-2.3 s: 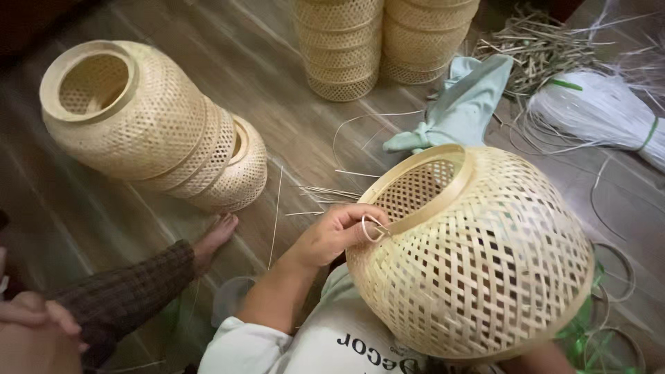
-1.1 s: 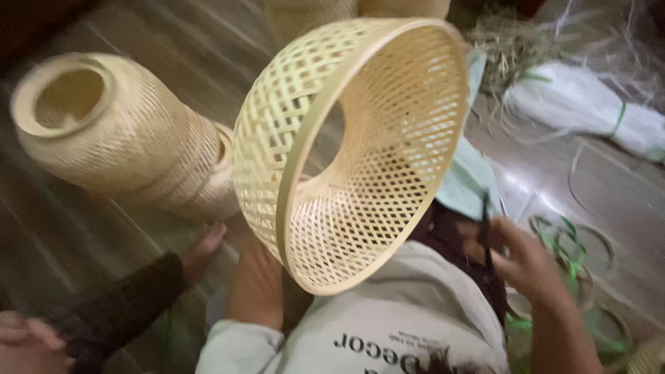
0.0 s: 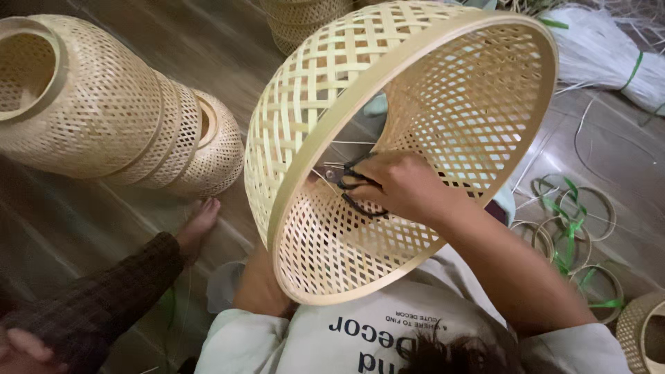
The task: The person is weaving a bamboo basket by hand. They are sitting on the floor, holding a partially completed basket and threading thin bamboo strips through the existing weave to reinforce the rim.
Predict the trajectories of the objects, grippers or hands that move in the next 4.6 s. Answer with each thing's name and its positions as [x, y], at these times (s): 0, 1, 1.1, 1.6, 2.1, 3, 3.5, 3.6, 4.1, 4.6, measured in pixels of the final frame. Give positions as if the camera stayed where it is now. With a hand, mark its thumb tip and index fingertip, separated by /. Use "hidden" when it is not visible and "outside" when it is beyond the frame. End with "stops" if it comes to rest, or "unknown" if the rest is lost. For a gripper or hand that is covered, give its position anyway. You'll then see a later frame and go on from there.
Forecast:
woven bamboo basket: [400, 151] [421, 151] [424, 149] [355, 162] [319, 158] [388, 153] [356, 110] [384, 114] [403, 167] [403, 167]
black scissors: [351, 185] [368, 186] [370, 191] [473, 170] [465, 207] [470, 210] [473, 212] [473, 212] hidden hidden
thin bamboo strip: hidden hidden hidden hidden hidden hidden [255, 167] [250, 186] [140, 210] [23, 235]
thin bamboo strip: hidden hidden hidden hidden hidden hidden [234, 247] [237, 252] [125, 257] [12, 262]
left hand: [310, 162]/[339, 143] [272, 167]/[303, 148] [258, 167]/[289, 148] [235, 176]/[264, 158] [257, 175]/[285, 159] [334, 160]/[325, 153] [319, 111]/[320, 105] [357, 126]/[354, 118] [437, 196]/[448, 177] [378, 209]/[389, 209]
right hand: [354, 198]/[359, 180] [359, 194]/[360, 162] [361, 200]/[359, 167] [460, 194]/[470, 174] [469, 218]/[484, 202] [449, 212]/[448, 206] [507, 194]/[504, 184] [564, 188]/[565, 177] [450, 202]/[440, 204] [400, 242]/[392, 229]

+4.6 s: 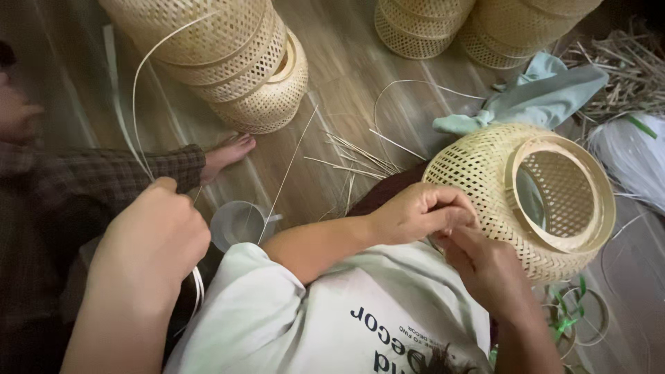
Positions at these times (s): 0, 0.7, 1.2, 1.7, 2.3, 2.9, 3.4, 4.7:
thin bamboo strip: [136, 83] [229, 114] [317, 135] [437, 198] [442, 198] [447, 198] [455, 214] [454, 213]
thin bamboo strip: [117, 104] [229, 114] [292, 148] [359, 154] [351, 115] [219, 125] [237, 119] [246, 133]
left hand: [467, 211]/[473, 216] [344, 162]/[333, 138] [356, 106]/[377, 68] [368, 137]/[391, 107] [430, 219]/[446, 185] [456, 197]/[470, 188] [458, 208]/[469, 204] [441, 205]/[443, 204]
right hand: [450, 251]/[446, 236] [489, 238]/[479, 229] [470, 239]/[464, 228] [483, 207]/[478, 195] outside [428, 218]/[422, 224] [421, 223]/[416, 220] [463, 233]/[467, 189]

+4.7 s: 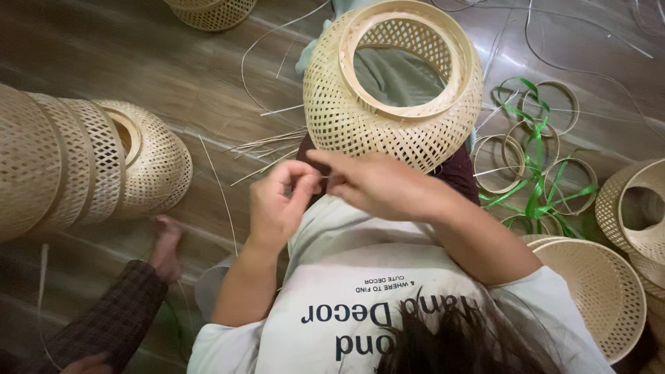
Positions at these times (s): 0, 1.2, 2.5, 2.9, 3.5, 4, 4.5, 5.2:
thin bamboo strip: [324, 177] [328, 179] [328, 181] [329, 181] [331, 181] [331, 183] [325, 193] [325, 190]
thin bamboo strip: [42, 306] [37, 300] [46, 281] [46, 281] [40, 291] [44, 286] [56, 282] [47, 286]
metal needle: hidden [382, 144] [378, 159] [379, 152] [381, 149] [379, 160] [377, 154] [372, 145]
left hand: [312, 176]/[313, 173] [318, 184]/[321, 184] [320, 182]/[319, 182] [322, 185]/[319, 185] [321, 187]/[319, 179] [322, 188]/[324, 184] [325, 196]/[316, 171] [318, 197]/[318, 193]
right hand: [340, 191]/[313, 151] [351, 166]/[353, 159] [345, 175]/[346, 168] [349, 172]/[351, 166] [349, 171]/[351, 166] [345, 180]/[346, 173] [331, 190]/[330, 187] [345, 175]/[345, 166]

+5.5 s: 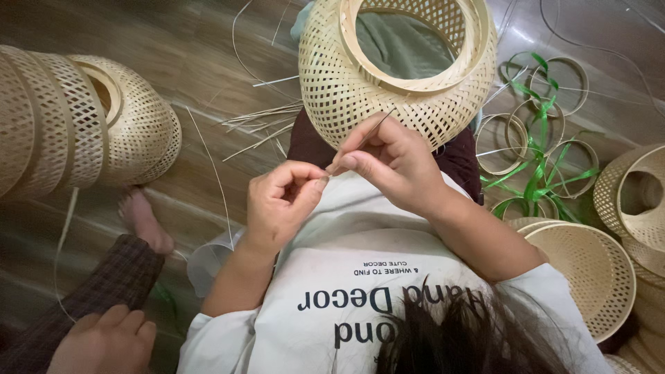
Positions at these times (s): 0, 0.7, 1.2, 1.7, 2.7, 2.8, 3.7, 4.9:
thin bamboo strip: [327, 176] [329, 170] [332, 169] [322, 169] [336, 167] [333, 165] [335, 160] [342, 160]
thin bamboo strip: [58, 258] [43, 258] [43, 257] [24, 270] [29, 291] [41, 278] [37, 262] [64, 237]
metal needle: [380, 123] [386, 122] [382, 130] [378, 138] hidden hidden [387, 136] [393, 142]
left hand: [320, 181]/[319, 175] [322, 178]/[322, 174] [325, 174]/[321, 171] [317, 170]/[312, 172] [331, 174]/[329, 171] [330, 171]/[328, 171] [328, 168]/[324, 166] [333, 167]/[330, 165]
right hand: [349, 159]/[350, 148] [352, 157]/[353, 147] [352, 157]/[356, 148] [345, 158]/[347, 151] [357, 164]/[360, 156] [356, 160]/[359, 152] [354, 155]/[356, 148] [360, 162]/[363, 153]

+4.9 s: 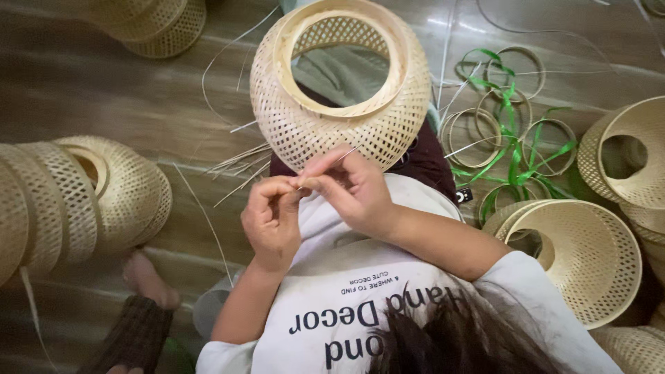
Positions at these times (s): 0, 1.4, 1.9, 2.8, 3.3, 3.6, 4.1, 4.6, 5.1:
woven bamboo basket: [341, 88] [313, 107] [311, 91] [326, 84] [323, 82] [320, 83] [317, 91] [318, 95] [313, 101]
thin bamboo strip: [299, 184] hidden [388, 140] [388, 52] [392, 38] [389, 36] [413, 115] [413, 183] [424, 208]
thin bamboo strip: [34, 312] hidden hidden hidden hidden [124, 178] [159, 262] hidden hidden
metal needle: [341, 158] hidden [381, 188] [402, 143] [389, 141] [380, 140] [365, 138] [360, 143] [356, 148]
left hand: [294, 191]/[291, 190] [387, 104]/[372, 78] [315, 142]/[318, 134] [322, 153]/[321, 146] [328, 150]/[334, 140] [336, 148]/[337, 130] [335, 148]/[337, 132] [337, 152]/[339, 136] [333, 156]/[334, 142]
right hand: [314, 183]/[315, 174] outside [385, 155]/[386, 149] [396, 114]/[392, 116] [390, 111]/[385, 112] [387, 103]/[383, 106] [386, 147]/[396, 139] [377, 159]/[384, 153] [375, 161]/[377, 159]

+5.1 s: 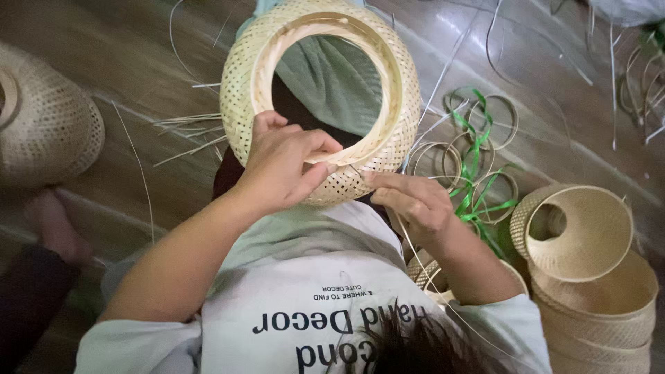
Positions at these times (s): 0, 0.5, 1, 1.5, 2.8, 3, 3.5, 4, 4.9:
woven bamboo basket: [320, 101] [326, 96] [293, 111] [316, 170] [236, 117] [243, 111] [243, 109] [244, 109] [312, 129]
thin bamboo strip: [416, 255] [413, 209] [311, 189] [299, 277] [316, 177] [319, 174] [319, 172] [316, 169] [200, 146]
left hand: [329, 169]/[334, 154] [348, 152]/[345, 140] [263, 147]/[278, 140] [216, 214]/[234, 187] [276, 169]/[278, 151] [279, 173]/[283, 158] [279, 171]/[281, 155] [286, 175]/[286, 168] [174, 176]/[191, 165]
right hand: [375, 190]/[381, 191] [358, 162]/[362, 157] [418, 135]/[412, 134] [334, 110]/[323, 103] [329, 197]/[328, 198] [329, 190]/[330, 197] [330, 190]/[330, 197] [326, 186]/[324, 191] [412, 153]/[405, 148]

